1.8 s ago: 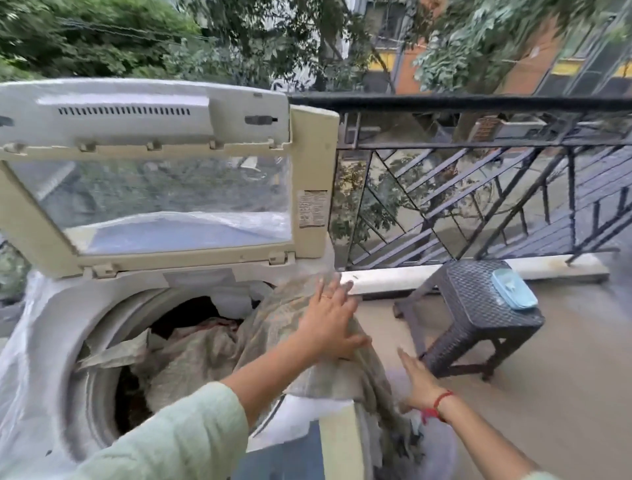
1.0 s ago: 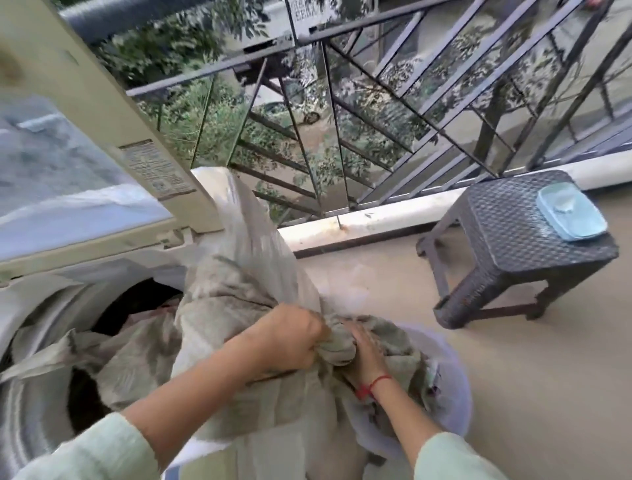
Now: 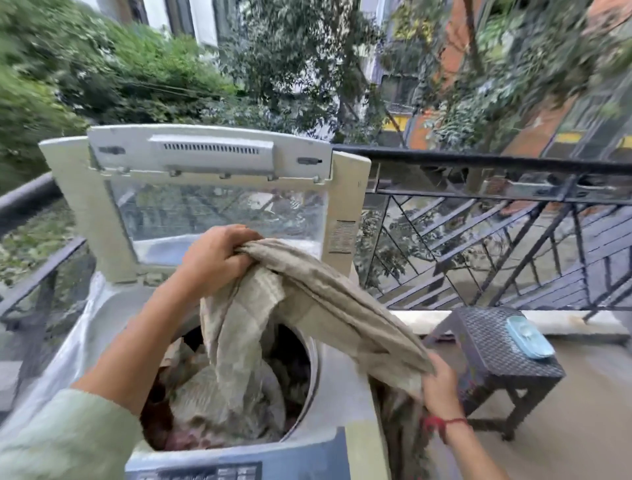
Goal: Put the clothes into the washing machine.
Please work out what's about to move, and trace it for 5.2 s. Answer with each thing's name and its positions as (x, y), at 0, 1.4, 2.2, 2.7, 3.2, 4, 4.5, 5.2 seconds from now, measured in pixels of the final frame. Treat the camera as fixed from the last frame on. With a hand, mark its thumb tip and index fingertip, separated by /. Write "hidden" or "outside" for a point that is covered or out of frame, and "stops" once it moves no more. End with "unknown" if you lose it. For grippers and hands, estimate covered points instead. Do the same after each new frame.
beige patterned bedsheet: (296, 307) (312, 375) (343, 323) (221, 320) (290, 378) (309, 379) (260, 296) (291, 374)
left hand: (253, 256)/(271, 242) (333, 378)/(318, 297) (323, 289)/(314, 270) (158, 298)/(159, 274) (234, 392)/(241, 365) (306, 354)/(307, 343) (186, 280)/(182, 254) (256, 383)/(266, 303)
right hand: (421, 370)/(405, 352) (359, 320)/(356, 329) (410, 303)/(413, 285) (235, 330)/(247, 295) (361, 289)/(376, 273) (372, 415)/(377, 380) (308, 266)/(318, 245) (335, 303)/(348, 274)

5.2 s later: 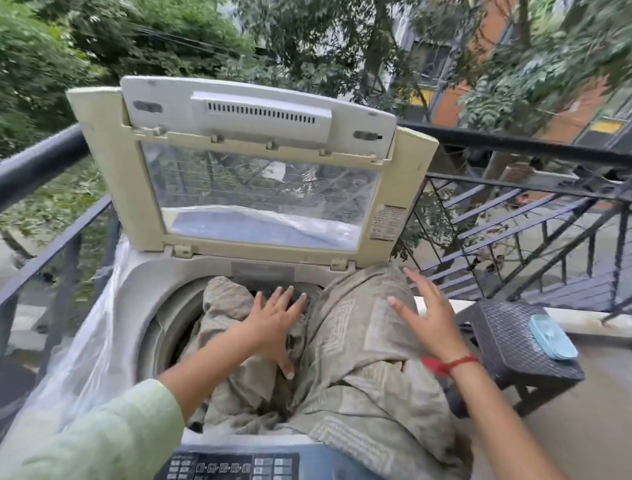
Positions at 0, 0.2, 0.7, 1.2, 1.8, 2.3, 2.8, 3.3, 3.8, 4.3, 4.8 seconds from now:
beige patterned bedsheet: (331, 366) (346, 373) (336, 368) (289, 332) (256, 316) (282, 380) (307, 389) (261, 290) (285, 345) (301, 347) (262, 338)
left hand: (294, 371)/(305, 288) (338, 406)/(349, 321) (307, 312)/(322, 290) (200, 277)/(229, 260) (156, 302)/(170, 276) (270, 372)/(286, 285) (321, 378)/(331, 361) (172, 230)/(171, 208) (216, 363)/(246, 323) (248, 327)/(264, 301) (233, 308)/(247, 276)
right hand: (387, 299)/(400, 268) (381, 332)/(391, 317) (452, 325)/(448, 333) (366, 318)/(367, 299) (277, 302)/(273, 290) (314, 339)/(315, 318) (389, 440)/(408, 376) (289, 252)/(304, 200) (298, 381)/(293, 344) (396, 338)/(384, 310) (267, 377)/(249, 340)

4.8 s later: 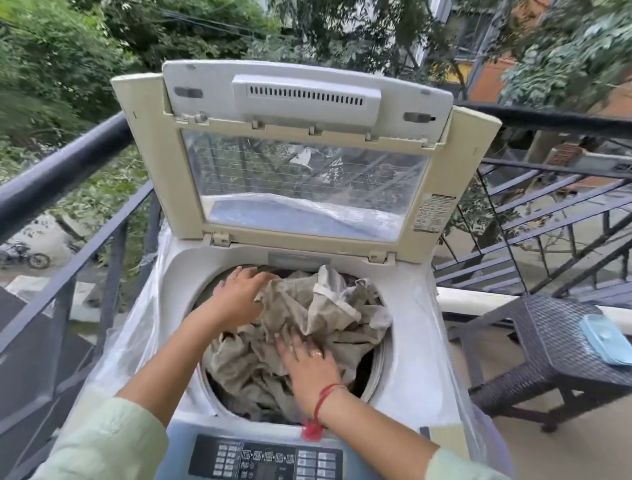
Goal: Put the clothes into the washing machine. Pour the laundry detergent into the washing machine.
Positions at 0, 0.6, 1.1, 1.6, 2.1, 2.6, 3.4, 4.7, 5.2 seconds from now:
beige patterned bedsheet: (291, 332) (295, 360) (287, 360) (296, 363) (294, 364) (297, 364) (292, 363) (284, 354) (284, 354)
left hand: (262, 302)/(275, 269) (256, 364)/(271, 333) (280, 326)/(273, 304) (281, 396)/(277, 317) (280, 382)/(276, 325) (285, 375)/(284, 320) (278, 391)/(272, 324) (392, 325)/(387, 305) (546, 424)/(518, 390)
right hand: (297, 371)/(279, 333) (315, 317)/(309, 272) (321, 392)/(337, 389) (327, 393)/(308, 330) (317, 376)/(302, 340) (315, 383)/(304, 336) (288, 399)/(308, 329) (430, 345)/(427, 321) (629, 459)/(626, 444)

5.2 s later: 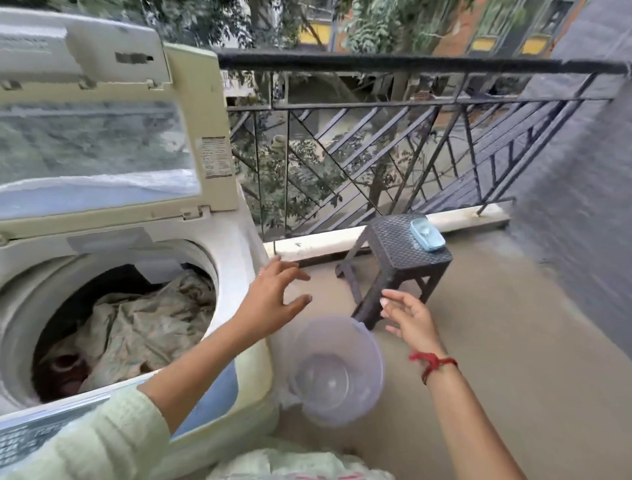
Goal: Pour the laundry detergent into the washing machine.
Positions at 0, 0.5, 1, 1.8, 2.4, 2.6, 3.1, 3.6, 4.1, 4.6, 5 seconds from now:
grey detergent drawer: (118, 249) (118, 249) (118, 249) (118, 249) (116, 245) (116, 241) (112, 242) (115, 241) (109, 249) (102, 251) (102, 251)
left hand: (312, 294)/(306, 279) (377, 303)/(369, 287) (343, 262)/(331, 255) (36, 310)/(28, 300) outside outside (12, 283)/outside (17, 290)/outside (30, 286)/outside (52, 288)/(41, 262) (181, 237)/(173, 217)
right hand: (381, 300)/(380, 290) (422, 297)/(418, 291) (369, 283)/(366, 277) (146, 304)/(138, 303) (105, 245)/(111, 253) (109, 235)/(111, 245) (114, 230)/(118, 243) (111, 230)/(123, 250) (110, 254)/(110, 260) (108, 274)/(115, 275) (223, 241)/(219, 226)

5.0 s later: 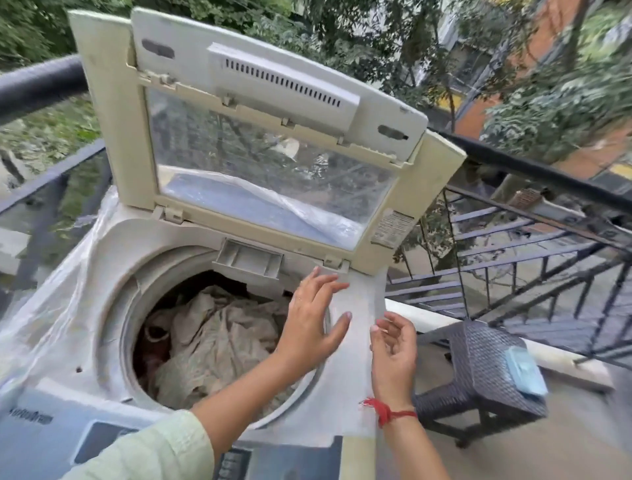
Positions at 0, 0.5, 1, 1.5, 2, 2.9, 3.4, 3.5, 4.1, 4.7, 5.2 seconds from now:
small light blue detergent scoop: (524, 369) (524, 369) (524, 369) (524, 369) (524, 369) (521, 368) (525, 373) (534, 376) (592, 389) (525, 457) (387, 333)
left hand: (348, 310)/(345, 284) (523, 454)/(510, 419) (572, 462)/(563, 429) (568, 406)/(541, 386) (547, 404)/(528, 365) (538, 398)/(515, 362) (536, 390)/(517, 357) (538, 387)/(519, 356) (575, 421)/(544, 383) outside (310, 401)/(274, 361)
right hand: (375, 326)/(383, 314) (559, 464)/(578, 458) outside (603, 405)/(597, 399) (539, 383)/(537, 373) (530, 372)/(527, 373) (534, 377)/(532, 378) (544, 380)/(541, 381) (605, 407)/(607, 404) outside (398, 352)/(400, 351)

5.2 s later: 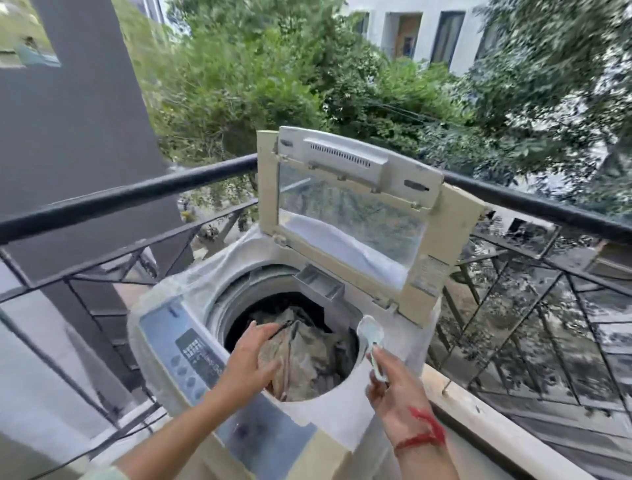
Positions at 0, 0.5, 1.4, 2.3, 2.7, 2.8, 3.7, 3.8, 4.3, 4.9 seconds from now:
small light blue detergent scoop: (372, 339) (330, 280) (326, 279) (344, 297) (341, 295) (343, 293) (331, 304) (329, 314) (398, 438) outside
left hand: (287, 354)/(279, 323) (285, 295)/(281, 274) (297, 296)/(292, 272) (296, 298)/(291, 270) (305, 295)/(295, 264) (309, 293)/(298, 262) (298, 287)/(299, 283) (293, 285)/(293, 289) (348, 399)/(351, 402) outside
right hand: (369, 350)/(370, 350) (322, 283)/(325, 284) (321, 281)/(322, 287) (332, 291)/(334, 299) (329, 291)/(330, 292) (332, 294)/(331, 291) (322, 306)/(324, 307) (321, 315)/(323, 314) (395, 473)/(399, 452) outside

